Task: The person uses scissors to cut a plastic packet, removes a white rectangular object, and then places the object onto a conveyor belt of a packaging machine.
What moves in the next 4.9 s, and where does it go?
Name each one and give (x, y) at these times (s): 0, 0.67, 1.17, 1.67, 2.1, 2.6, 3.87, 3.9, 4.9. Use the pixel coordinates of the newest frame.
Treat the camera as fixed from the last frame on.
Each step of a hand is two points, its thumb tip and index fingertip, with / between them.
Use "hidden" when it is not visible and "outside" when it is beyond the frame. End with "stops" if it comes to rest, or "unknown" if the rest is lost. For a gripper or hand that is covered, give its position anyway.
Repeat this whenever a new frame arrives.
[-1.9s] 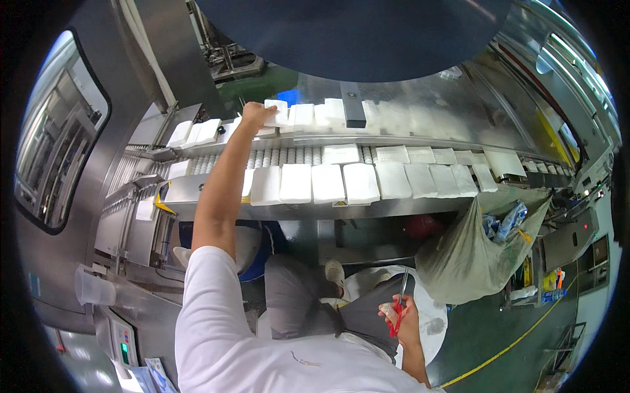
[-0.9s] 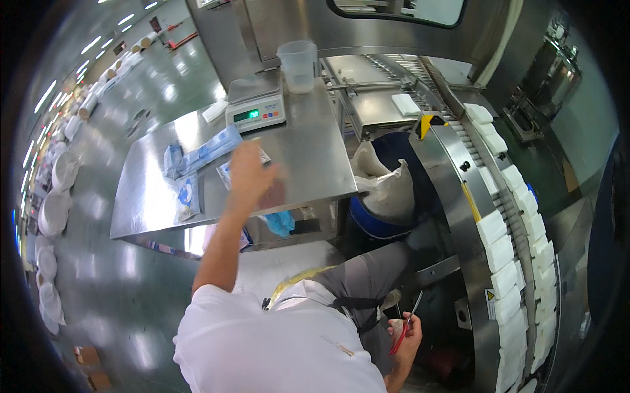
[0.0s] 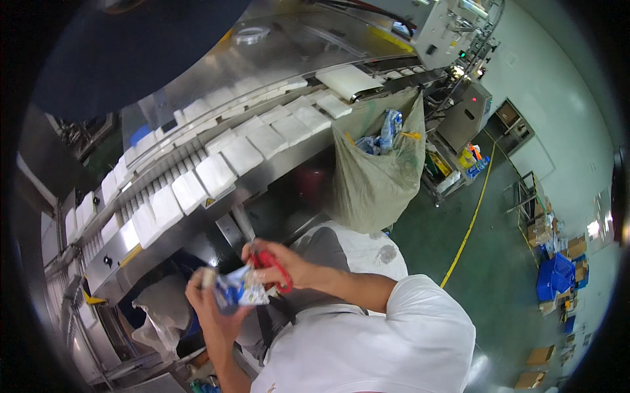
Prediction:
red-handled scissors: (264, 261) (297, 279) (297, 289) (268, 287) (276, 281) (294, 283) (303, 225) (302, 226) (330, 265)
blue and white plastic packet: (239, 290) (181, 281) (188, 287) (242, 277) (258, 301) (197, 302) (223, 318) (225, 319) (312, 249)
white folded wipe stack: hidden hidden hidden hidden hidden hidden (267, 259) (267, 262) (246, 235)
left hand: (252, 304)/(207, 276) (232, 283)/(216, 269) (237, 289)/(220, 272) (257, 293)/(257, 283) (256, 296)/(252, 287) (186, 274)/(190, 274) (253, 285)/(250, 253) (258, 287)/(253, 255) (245, 245)/(243, 244)
right hand: (255, 280)/(247, 259) (293, 294)/(283, 276) (298, 299)/(290, 289) (278, 292)/(264, 292) (269, 292)/(264, 278) (290, 298)/(285, 282) (290, 246)/(292, 221) (289, 248)/(290, 223) (318, 263)/(322, 244)

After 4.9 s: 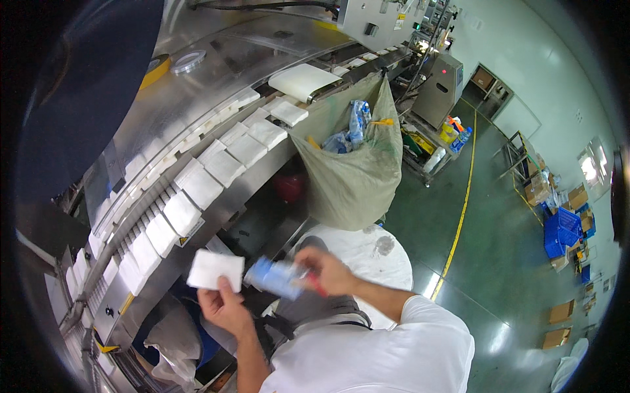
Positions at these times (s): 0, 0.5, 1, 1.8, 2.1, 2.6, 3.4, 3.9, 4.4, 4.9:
red-handled scissors: (309, 280) (348, 143) (315, 99) (184, 93) (191, 96) stops
blue and white plastic packet: (276, 278) (336, 142) hidden hidden hidden hidden hidden hidden hidden hidden
white folded wipe stack: (217, 270) (245, 299) (248, 310) (216, 316) (211, 316) (218, 314) (226, 323) (217, 314) (224, 315) (216, 308)
left hand: (217, 281)/(217, 279) (249, 305)/(237, 299) (253, 319)/(243, 309) (214, 327)/(220, 318) (209, 317)/(222, 311) (232, 344)/(194, 310) (212, 331)/(206, 312) (203, 318)/(201, 306) (203, 323)/(204, 303) (195, 314)/(204, 298)
right hand: (296, 281)/(297, 261) (349, 134)/(357, 129) (297, 108)/(307, 81) (185, 111)/(173, 99) (235, 321)/(201, 323) (228, 305)/(209, 296) (230, 314)/(214, 298) (220, 305)/(212, 295) (223, 301)/(215, 295) (232, 296)/(212, 279)

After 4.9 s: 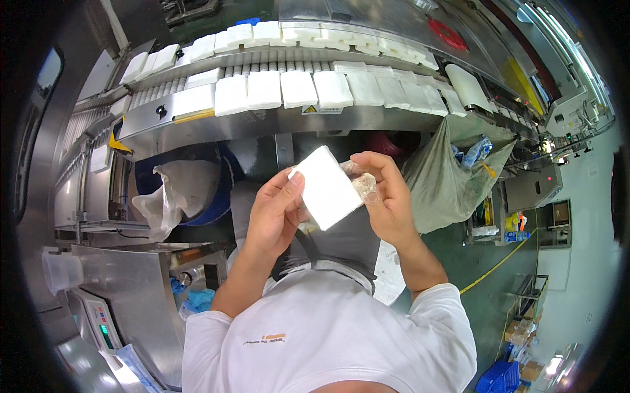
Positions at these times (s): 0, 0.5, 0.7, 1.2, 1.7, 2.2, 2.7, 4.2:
white folded wipe stack: (326, 188) (333, 194) (340, 193) (340, 205) (323, 199) (345, 186) (335, 186) (324, 173)
left hand: (297, 177)/(313, 170) (302, 178)/(325, 178) (311, 201)/(306, 169) (327, 220)/(324, 198) (310, 202)/(306, 184) (322, 196)/(325, 188) (315, 220)/(312, 173) (323, 202)/(314, 174)
right hand: (358, 190)/(357, 161) (346, 207)/(340, 186) (345, 203)/(345, 181) (345, 219)/(344, 195) (334, 209)/(328, 188) (379, 184)/(344, 191) (356, 200)/(349, 174) (342, 208)/(345, 184)

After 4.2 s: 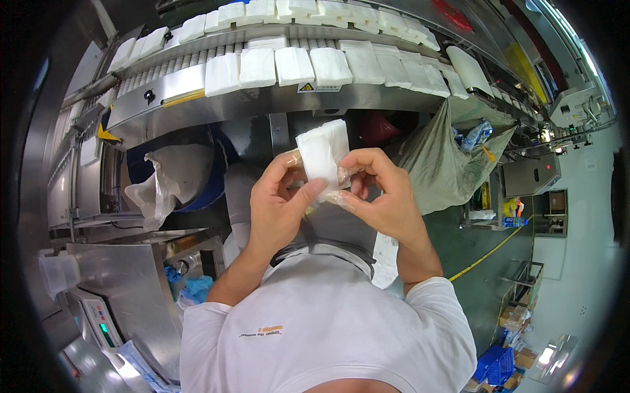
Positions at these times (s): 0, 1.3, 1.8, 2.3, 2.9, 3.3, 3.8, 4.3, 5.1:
white folded wipe stack: (324, 154) (328, 162) (322, 155) (331, 164) (330, 157) (327, 158) (305, 147) (294, 148) (285, 153)
left hand: (323, 185)/(313, 155) (324, 185)/(316, 156) (324, 184)/(312, 156) (325, 187)/(318, 158) (318, 177)/(312, 153) (321, 181)/(321, 164) (302, 167)/(303, 148) (301, 175)/(302, 148) (298, 183)/(288, 152)
right hand: (343, 191)/(347, 165) (352, 188)/(354, 157) (335, 177)/(343, 146) (353, 165)/(362, 134) (339, 162)/(351, 122) (336, 161)/(343, 123) (340, 183)/(337, 150) (335, 184)/(344, 170) (338, 186)/(346, 175)

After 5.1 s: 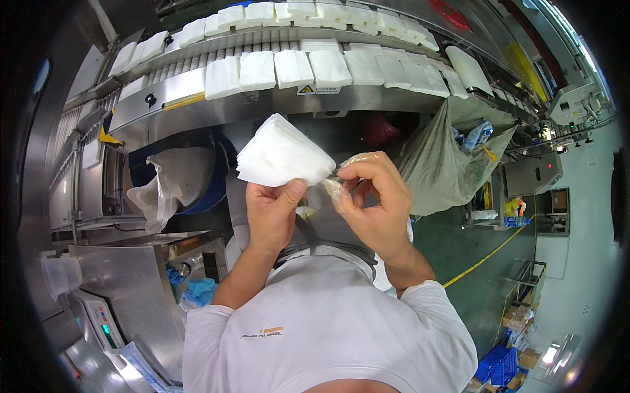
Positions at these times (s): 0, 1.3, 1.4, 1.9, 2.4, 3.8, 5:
white folded wipe stack: (285, 154) (292, 152) (295, 151) (309, 154) (307, 173) (322, 181) (327, 197)
left hand: (298, 184)/(288, 154) (302, 185)/(291, 151) (303, 182)/(293, 150) (313, 183)/(301, 161) (292, 167)/(293, 146) (316, 182)/(312, 160) (316, 215)/(305, 160)
right hand: (337, 186)/(345, 175) (347, 184)/(347, 173) (355, 173)/(349, 155) (323, 168)/(326, 143) (325, 180)/(323, 156) (329, 180)/(331, 147) (340, 204)/(326, 174)

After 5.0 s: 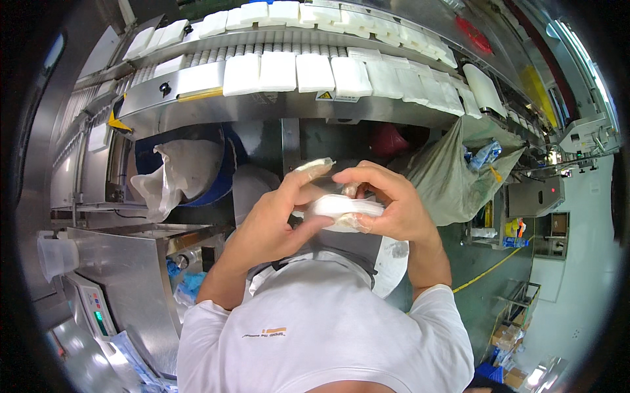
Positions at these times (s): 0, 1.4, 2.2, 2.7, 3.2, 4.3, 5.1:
white folded wipe stack: (341, 208) (360, 181) (352, 195) (353, 200) (360, 174) (347, 192) (346, 173)
left hand: (327, 225)/(322, 169) (297, 200)/(277, 132) (336, 187)/(338, 167) (340, 182)/(341, 157) (352, 200)/(345, 161) (329, 188)/(349, 180) (305, 172)/(332, 157)
right hand: (353, 216)/(342, 186) (369, 199)/(369, 187) (361, 192)/(363, 183) (364, 183)/(362, 169) (376, 159)/(379, 150) (407, 182)/(398, 134) (364, 164)/(355, 157)

